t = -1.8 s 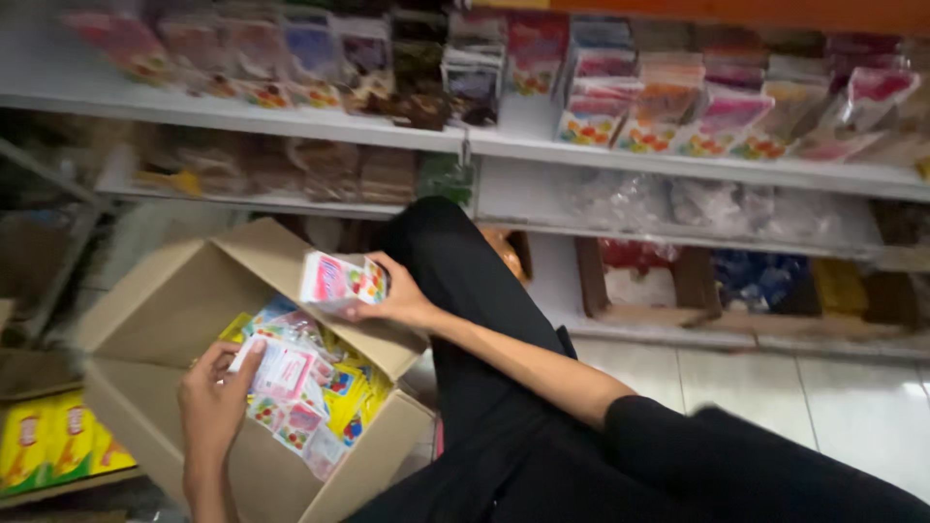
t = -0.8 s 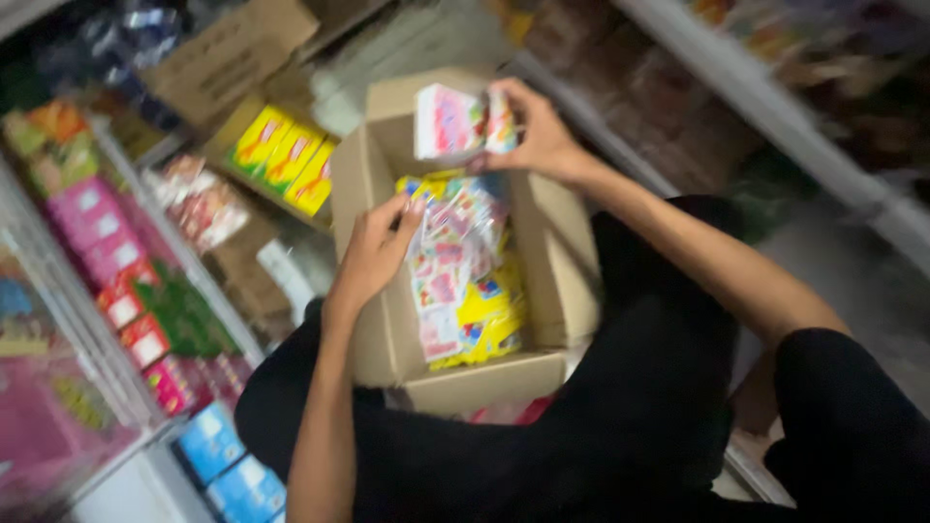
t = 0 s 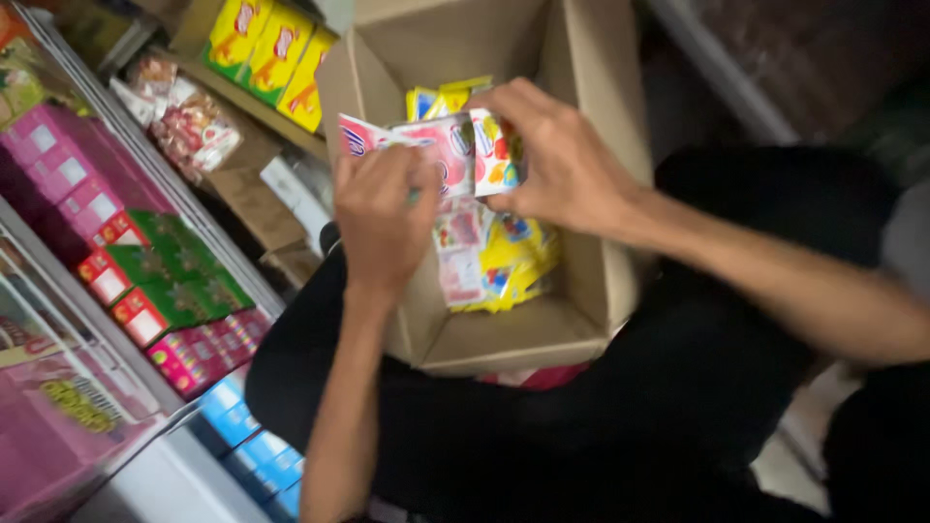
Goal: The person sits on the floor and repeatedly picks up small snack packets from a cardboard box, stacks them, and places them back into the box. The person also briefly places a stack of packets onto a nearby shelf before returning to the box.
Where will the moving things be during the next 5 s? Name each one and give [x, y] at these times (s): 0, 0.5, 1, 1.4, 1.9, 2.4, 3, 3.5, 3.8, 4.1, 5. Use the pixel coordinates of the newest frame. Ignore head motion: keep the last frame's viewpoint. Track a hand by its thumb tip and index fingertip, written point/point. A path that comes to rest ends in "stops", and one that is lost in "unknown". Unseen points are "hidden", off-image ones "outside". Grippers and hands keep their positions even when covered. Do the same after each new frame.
stack of pink Nutrijell packets: [477, 153] [485, 174] [481, 184] [490, 180] [527, 161] [555, 162] [485, 164] [491, 153] [493, 147] [487, 151] [540, 156]
pink Nutrijell packet: [381, 142] [393, 152] [399, 155] [408, 172] [439, 160] [444, 156] [415, 148] [384, 157] [417, 151] [409, 157] [487, 160]
left hand: [429, 164]/[416, 178] [459, 161]/[446, 175] [454, 164]/[446, 172] [465, 185]/[465, 160] [450, 159]/[396, 101] [437, 156]/[413, 107] [428, 137]/[391, 107] [377, 145]/[337, 129] [395, 150]/[398, 135] [448, 175]/[398, 128] [485, 171]/[453, 119]
right hand: [489, 202]/[466, 110] [502, 217]/[472, 133] [502, 225]/[468, 138] [497, 226]/[488, 147] [532, 208]/[527, 122] [560, 206]/[566, 119] [498, 209]/[485, 105] [495, 212]/[481, 101] [498, 200]/[483, 94] [495, 204]/[473, 100] [540, 198]/[529, 111]

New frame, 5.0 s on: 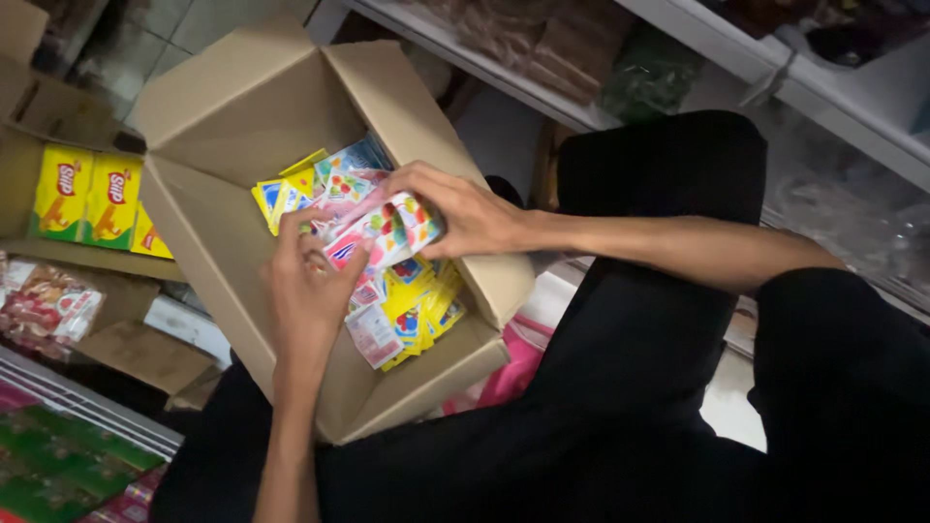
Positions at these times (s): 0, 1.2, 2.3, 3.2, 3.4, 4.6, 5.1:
stack of pink Nutrijell packets: [407, 225] [194, 283] [303, 242] [362, 252] [375, 253] [436, 265] [434, 272]
left hand: [367, 250]/[324, 216] [219, 290]/[227, 268] [309, 257]/[309, 231] [342, 247]/[347, 232] [365, 249]/[349, 227] [417, 286]/[415, 279] [430, 273]/[425, 267]
right hand: [420, 258]/[381, 195] [351, 329]/[286, 263] [347, 293]/[330, 218] [413, 294]/[357, 209] [421, 278]/[373, 197] [477, 270]/[417, 219] [479, 271]/[417, 229]

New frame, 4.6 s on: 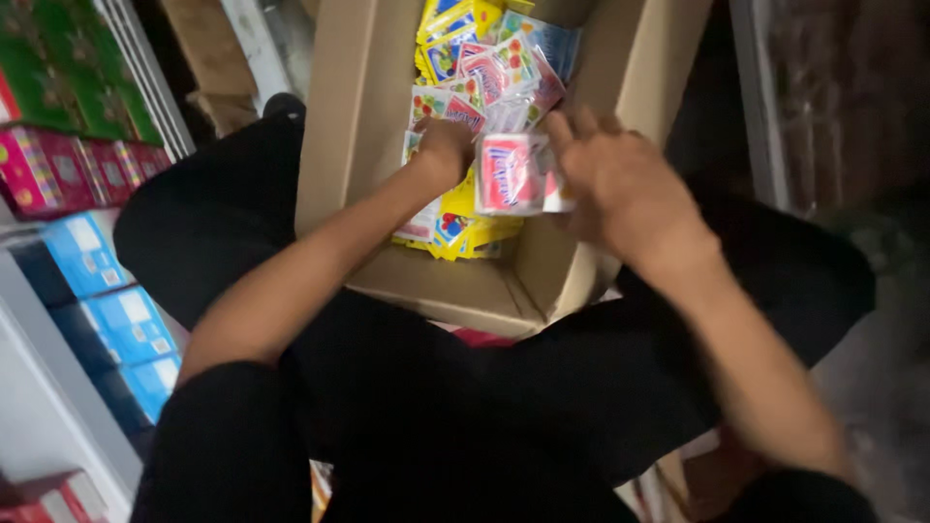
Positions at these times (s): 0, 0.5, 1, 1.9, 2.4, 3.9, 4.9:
stack of pink Nutrijell packets: [520, 174] [509, 179] [570, 113] [572, 92] [578, 168] [545, 17] [578, 43]
pink Nutrijell packet: hidden hidden [495, 143] [440, 46] [431, 42] [471, 209] [411, 123]
left hand: [446, 159]/[449, 150] [467, 156]/[465, 145] [475, 138]/[499, 131] [410, 48]/[441, 37] [435, 93]/[430, 31] [473, 183]/[436, 171] [381, 99]/[355, 75]
right hand: [553, 214]/[547, 108] [552, 215]/[533, 117] [582, 180]/[617, 79] [567, 172]/[651, 61] [588, 254]/[659, 151] [533, 126]/outside [553, 139]/[668, 31]

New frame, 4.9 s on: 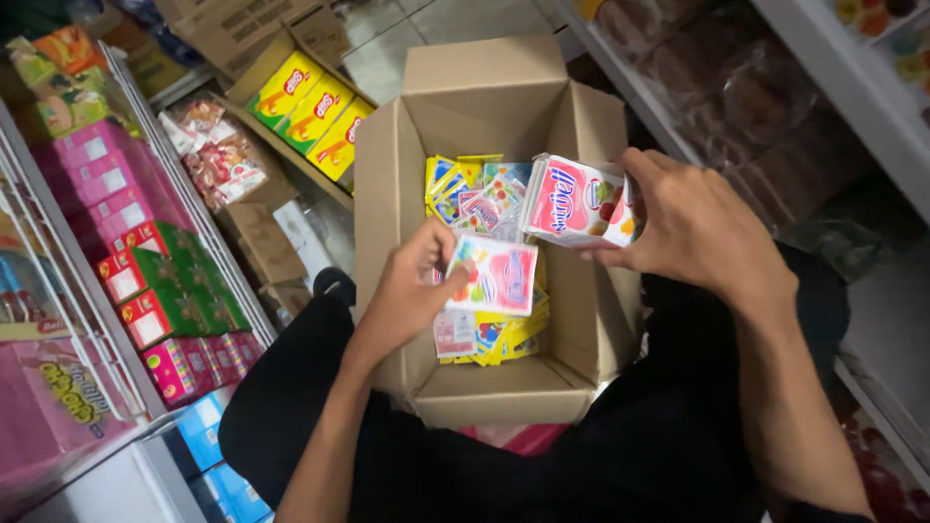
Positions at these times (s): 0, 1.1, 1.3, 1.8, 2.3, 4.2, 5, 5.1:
stack of pink Nutrijell packets: [581, 203] [507, 197] [511, 195] [510, 203] [482, 205] [561, 186] [571, 196] [579, 206]
pink Nutrijell packet: [491, 275] [459, 173] [458, 175] [468, 174] [459, 193] hidden hidden hidden
pink Nutrijell packet: hidden hidden hidden hidden hidden [488, 269] [530, 257] [516, 260]
left hand: [469, 266]/[451, 257] [505, 237]/[490, 184] [503, 242]/[497, 190] [509, 256]/[505, 201] [458, 214]/[405, 162] [490, 317]/[497, 301] [515, 286]/[518, 274] [504, 282]/[513, 255]
right hand: [587, 257]/[630, 184] [497, 240]/[525, 169] [493, 247]/[522, 161] [499, 235]/[495, 160] [496, 246]/[486, 184] [548, 194]/[563, 175] [578, 225]/[597, 167] [587, 233]/[607, 177]

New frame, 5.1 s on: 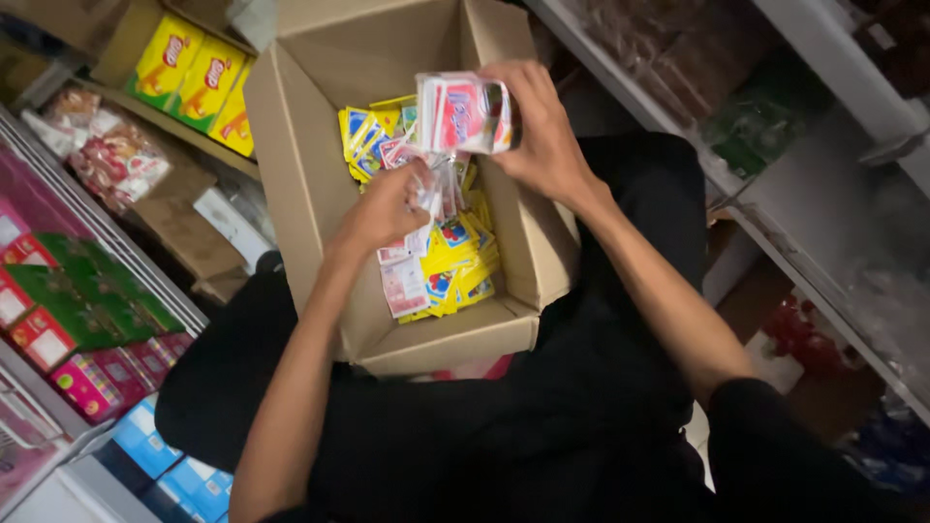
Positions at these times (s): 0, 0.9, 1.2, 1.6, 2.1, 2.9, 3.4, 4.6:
stack of pink Nutrijell packets: [464, 113] [449, 154] [459, 157] [452, 149] [477, 140] [415, 180] [480, 125] [455, 131]
pink Nutrijell packet: [429, 189] [341, 184] [401, 140] [403, 120] [433, 131] [387, 156] hidden hidden
left hand: [421, 214]/[425, 184] [338, 162]/[332, 152] [359, 125]/[354, 109] [415, 128]/[416, 112] [440, 130]/[425, 97] [413, 155]/[367, 123] [424, 132]/[423, 132] [408, 239]/[403, 226]
right hand: [480, 144]/[484, 75] [470, 185]/[460, 115] [465, 195]/[450, 119] [451, 190]/[448, 114] [465, 174]/[467, 105] [431, 216]/[405, 157] [458, 167]/[477, 102] [466, 167]/[472, 93]

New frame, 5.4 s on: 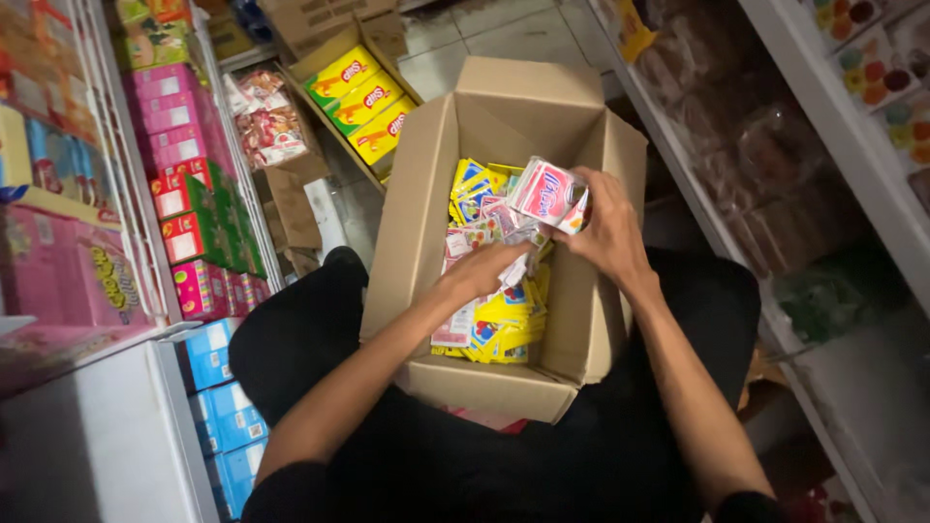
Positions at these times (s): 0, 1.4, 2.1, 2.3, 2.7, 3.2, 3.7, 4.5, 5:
stack of pink Nutrijell packets: [551, 195] [544, 195] [554, 226] [557, 225] [554, 232] [555, 228] [570, 239] [561, 241] [559, 239]
pink Nutrijell packet: [516, 261] [553, 232] [521, 234] [509, 241] [529, 272] [541, 270] [527, 222] [521, 240] [502, 226]
left hand: [496, 281]/[527, 252] [545, 233]/[545, 235] [508, 217]/[501, 222] [511, 234]/[501, 235] [524, 255]/[514, 258] [532, 260]/[513, 272] [496, 207]/[484, 222] [510, 233]/[505, 234] [491, 215]/[480, 220]
right hand: [547, 229]/[574, 172] [561, 226]/[563, 187] [569, 245]/[567, 197] [567, 252]/[567, 199] [565, 258]/[566, 202] [565, 252]/[570, 200] [579, 255]/[572, 210] [576, 266]/[575, 221] [584, 264]/[580, 215]

